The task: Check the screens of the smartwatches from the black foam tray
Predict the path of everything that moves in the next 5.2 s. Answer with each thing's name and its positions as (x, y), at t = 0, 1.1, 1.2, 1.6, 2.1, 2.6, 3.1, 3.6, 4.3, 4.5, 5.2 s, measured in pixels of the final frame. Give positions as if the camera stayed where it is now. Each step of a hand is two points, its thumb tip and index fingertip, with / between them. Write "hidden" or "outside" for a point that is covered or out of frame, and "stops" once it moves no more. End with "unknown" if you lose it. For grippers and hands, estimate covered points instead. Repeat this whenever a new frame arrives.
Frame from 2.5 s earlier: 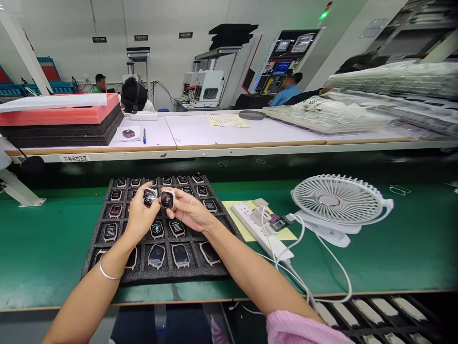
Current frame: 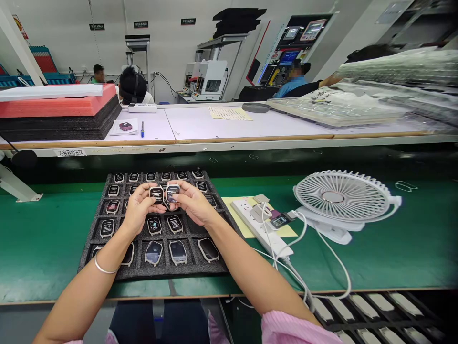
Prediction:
silver square smartwatch: (156, 194) (159, 197) (159, 197) (159, 197) (158, 197) (157, 194) (148, 185) (133, 170) (155, 188) stops
right hand: (170, 197)/(168, 185) (172, 191)/(170, 186) (172, 194)/(169, 186) (171, 196)/(170, 186) (173, 197)/(168, 186) (173, 200)/(169, 185) (168, 207)/(162, 181) unknown

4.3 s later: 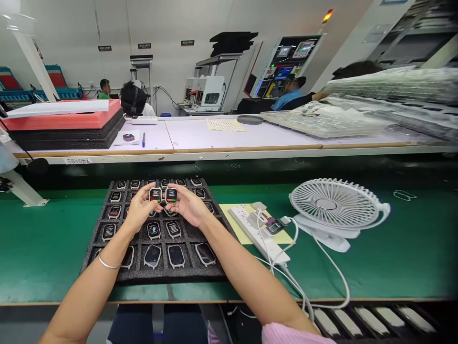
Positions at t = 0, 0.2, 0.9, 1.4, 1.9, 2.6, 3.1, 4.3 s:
right hand: (174, 187)/(168, 185) (172, 193)/(168, 187) (171, 204)/(168, 188) stops

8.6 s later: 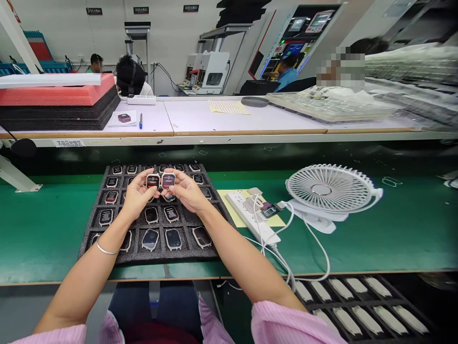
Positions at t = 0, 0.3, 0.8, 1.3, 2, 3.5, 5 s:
right hand: (168, 189)/(165, 171) (169, 188)/(165, 173) (169, 189)/(166, 175) (167, 187)/(165, 174) (170, 179)/(166, 177) (166, 187)/(166, 175) (164, 190)/(166, 178)

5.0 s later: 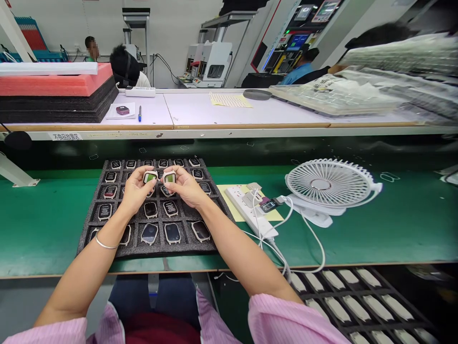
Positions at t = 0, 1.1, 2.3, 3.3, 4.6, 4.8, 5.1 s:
silver square smartwatch: (150, 178) (151, 175) (153, 179) (193, 204) (191, 208) stops
silver square smartwatch: (170, 178) (167, 176) (172, 180) (220, 201) (199, 204) (199, 204) hidden
silver square smartwatch: (94, 234) (94, 234) (94, 234) (94, 234) (106, 211) (122, 191) (145, 169)
silver square smartwatch: (125, 235) (125, 235) (125, 235) (125, 235) (113, 235) (126, 215) (153, 169)
left hand: (159, 181)/(153, 169) (155, 179)/(150, 163) (152, 177)/(153, 169) (197, 213)/(192, 200) (106, 214)/(107, 208) (128, 195)/(126, 184) (149, 173)/(148, 165)
right hand: (163, 184)/(165, 172) (166, 181)/(164, 167) (168, 176)/(167, 172) (213, 209)/(206, 191) (121, 245)/(123, 234) (135, 222)/(134, 215) (157, 171)/(154, 168)

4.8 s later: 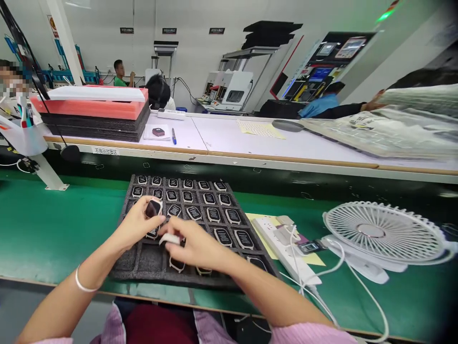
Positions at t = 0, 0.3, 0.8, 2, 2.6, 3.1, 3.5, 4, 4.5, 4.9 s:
silver square smartwatch: (153, 208) (176, 188) (174, 198) (174, 202) (174, 203) (174, 203) (173, 202) (173, 203) (174, 202) (179, 201)
silver square smartwatch: (172, 241) (196, 194) (202, 200) stops
left hand: (164, 215)/(160, 202) (182, 194)/(182, 185) (181, 202)/(178, 190) (184, 206)/(180, 193) (185, 207)/(181, 193) (186, 206)/(181, 193) (186, 205)/(180, 192) (186, 206)/(180, 192) (186, 205)/(180, 192) (185, 194)/(178, 189)
right hand: (168, 245)/(168, 237) (194, 194)/(187, 189) (200, 205)/(190, 192) (204, 205)/(190, 194) (205, 206)/(190, 195) (205, 206)/(190, 195) (205, 206)/(190, 194) (205, 206)/(190, 195) (204, 207)/(189, 196) (203, 194)/(195, 194)

